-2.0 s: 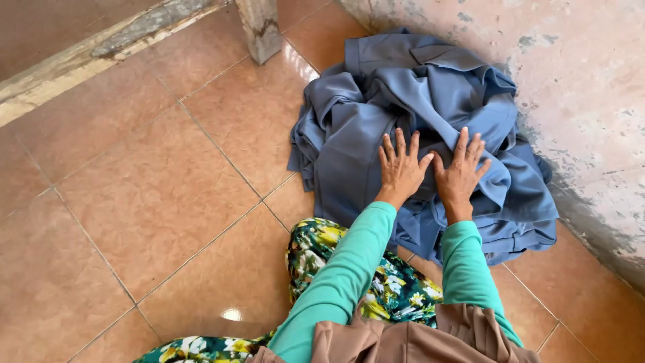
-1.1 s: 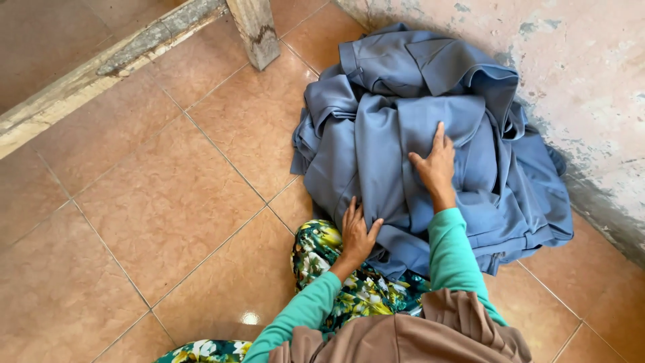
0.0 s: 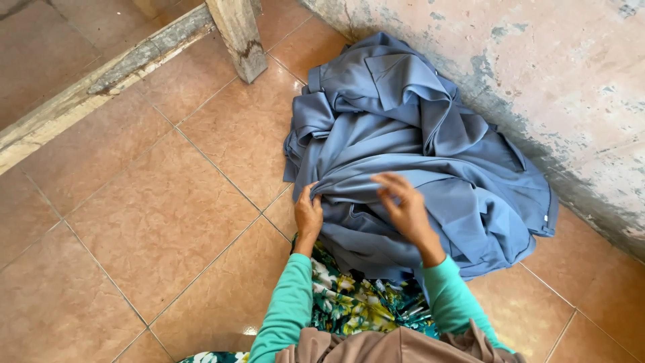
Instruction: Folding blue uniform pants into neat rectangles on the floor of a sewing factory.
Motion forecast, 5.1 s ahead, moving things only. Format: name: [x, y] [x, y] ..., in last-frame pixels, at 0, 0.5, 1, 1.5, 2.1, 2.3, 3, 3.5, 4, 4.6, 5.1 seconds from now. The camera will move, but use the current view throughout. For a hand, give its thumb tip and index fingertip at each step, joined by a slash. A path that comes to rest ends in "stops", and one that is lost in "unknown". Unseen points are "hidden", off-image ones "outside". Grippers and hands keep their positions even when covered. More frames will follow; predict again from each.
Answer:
blue uniform pants: [423, 111] [402, 120] [373, 170] [381, 176] [378, 195] [371, 196] [357, 195] [329, 208] [219, 252] [211, 273] [176, 311]
left hand: [321, 194]/[317, 182] [328, 196]/[322, 174] [339, 187]/[324, 174] [382, 247]/[376, 234] [330, 201]/[336, 196] [329, 195]/[333, 192] [305, 184]/[306, 170] [225, 201]/[229, 197] [146, 300]/[149, 300] [201, 291]/[232, 300] [132, 344]/[153, 341]
right hand: [379, 194]/[372, 178] [404, 142]/[394, 129] [347, 257]/[332, 261] [325, 174]/[321, 155] [346, 213]/[347, 207] [354, 148]/[356, 138] [336, 188]/[325, 164] [325, 161]/[328, 156] [243, 245]/[240, 250] [237, 280]/[233, 280] [256, 272]/[253, 271]

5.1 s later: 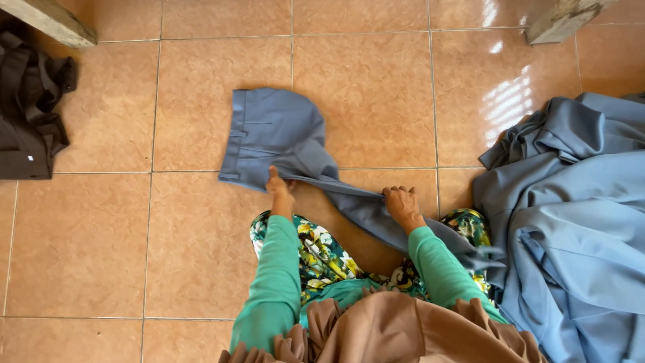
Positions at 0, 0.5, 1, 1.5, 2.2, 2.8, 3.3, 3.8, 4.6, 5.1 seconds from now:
blue uniform pants: [317, 171] [294, 177] [302, 158] [302, 130] [301, 162] [302, 160] [301, 163] [300, 162] [363, 157] [331, 146]
left hand: [272, 164]/[279, 175] [314, 179]/[315, 195] [307, 145]/[308, 157] [244, 128]/[252, 133] [300, 182]/[299, 176] [309, 204]/[312, 201] [307, 208]/[307, 208] [323, 209]/[314, 187] [432, 202]/[433, 183] [340, 157]/[353, 160]
right hand: [388, 198]/[385, 195] [369, 203]/[367, 192] [379, 208]/[383, 191] [417, 155]/[421, 153] [420, 193]/[424, 188] [413, 190]/[419, 187] [407, 204]/[413, 204] [403, 195]/[415, 193] [504, 182]/[516, 157] [377, 163]/[385, 145]

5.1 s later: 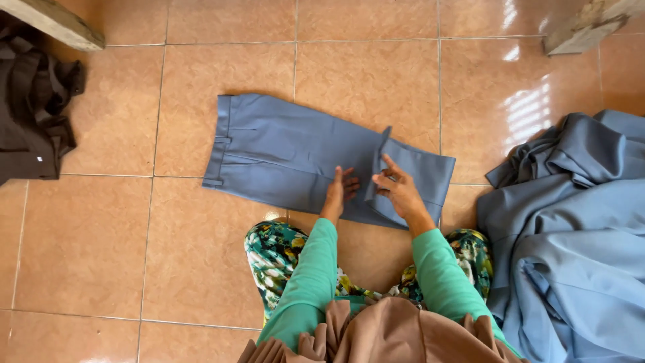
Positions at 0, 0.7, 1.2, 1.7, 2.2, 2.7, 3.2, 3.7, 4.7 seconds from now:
blue uniform pants: [328, 156] [317, 162] [360, 177] [359, 182] stops
left hand: [338, 167]/[351, 170] [321, 191]/[321, 177] [373, 213]/[369, 190] [340, 180]/[346, 179] [319, 187]/[312, 177] [315, 201]/[295, 193] [329, 204]/[316, 200] [360, 173]/[344, 159] [326, 211]/[314, 203]
right hand: [372, 178]/[382, 158] [419, 202]/[437, 194] [457, 188]/[466, 172] [379, 185]/[391, 168] [391, 208]/[394, 193] [397, 215]/[402, 192] [387, 235]/[386, 205] [371, 217]/[367, 214] [411, 190]/[411, 191]

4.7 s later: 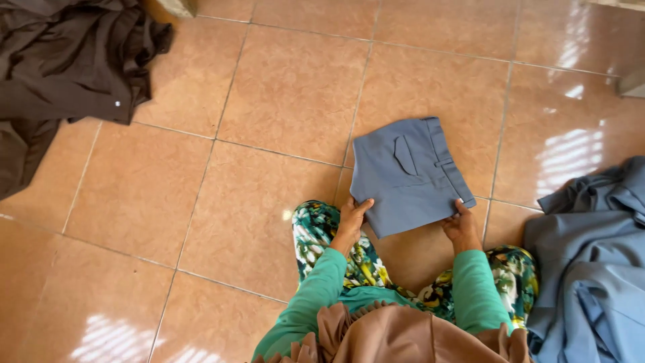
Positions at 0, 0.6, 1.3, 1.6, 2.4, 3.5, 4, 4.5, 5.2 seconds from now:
blue uniform pants: [408, 176] [220, 188] [216, 212] [217, 210] [355, 192] stops
left hand: [374, 199]/[361, 191] [233, 210]/[219, 202] [245, 257]/[232, 258] [245, 257]/[232, 259] [280, 181]/[263, 170] [420, 178]/[411, 157] [555, 242]/[561, 218] [587, 283]/[609, 277] [596, 243]/[614, 234]
right hand: [457, 198]/[454, 200] [317, 152]/[329, 144] [297, 186]/[310, 173] [294, 185]/[306, 173] [317, 177]/[323, 152] [447, 193]/[470, 177] [519, 244]/[547, 232] outside outside

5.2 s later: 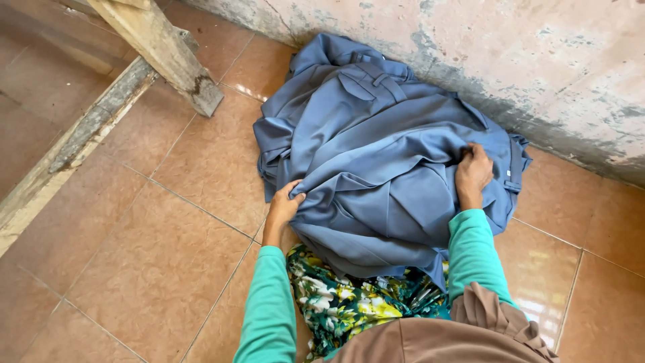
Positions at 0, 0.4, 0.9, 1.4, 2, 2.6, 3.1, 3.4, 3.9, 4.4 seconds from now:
blue uniform pants: [413, 187] [407, 161] [362, 189] [333, 207] [287, 233] [277, 217] [264, 214] [252, 218] [250, 217] [236, 252]
left hand: [304, 195]/[302, 180] [307, 175]/[300, 159] [291, 204]/[276, 193] [279, 231]/[266, 216] [214, 260]/[212, 257] [220, 295]/[225, 288] [227, 306]/[237, 299] [210, 323]/[219, 313] [191, 310]/[198, 320] outside
right hand: [470, 153]/[466, 147] [350, 172]/[342, 169] [313, 229]/[300, 229] [323, 155]/[326, 134] [246, 204]/[231, 191] [232, 255]/[219, 245] [211, 241]/[202, 241] [235, 305]/[238, 305] [258, 285]/[251, 287] [250, 298]/[252, 299]

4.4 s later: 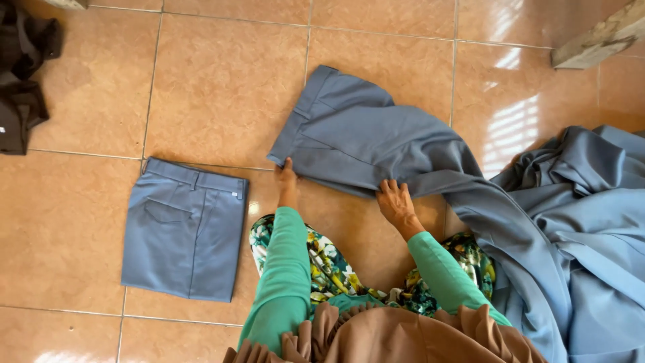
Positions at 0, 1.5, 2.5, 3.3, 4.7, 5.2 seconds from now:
blue uniform pants: [433, 166] [360, 189] [302, 160] [290, 157] stops
left hand: [291, 153]/[284, 156] [264, 171]/[261, 186] [228, 154]/[240, 155] [201, 180]/[213, 187] [317, 132]/[317, 130] [320, 131]/[319, 130]
right hand: [384, 196]/[382, 197] [348, 216]/[347, 215] [368, 239]/[348, 213] [397, 218]/[383, 195] [428, 171]/[434, 167] [433, 173]/[446, 156]

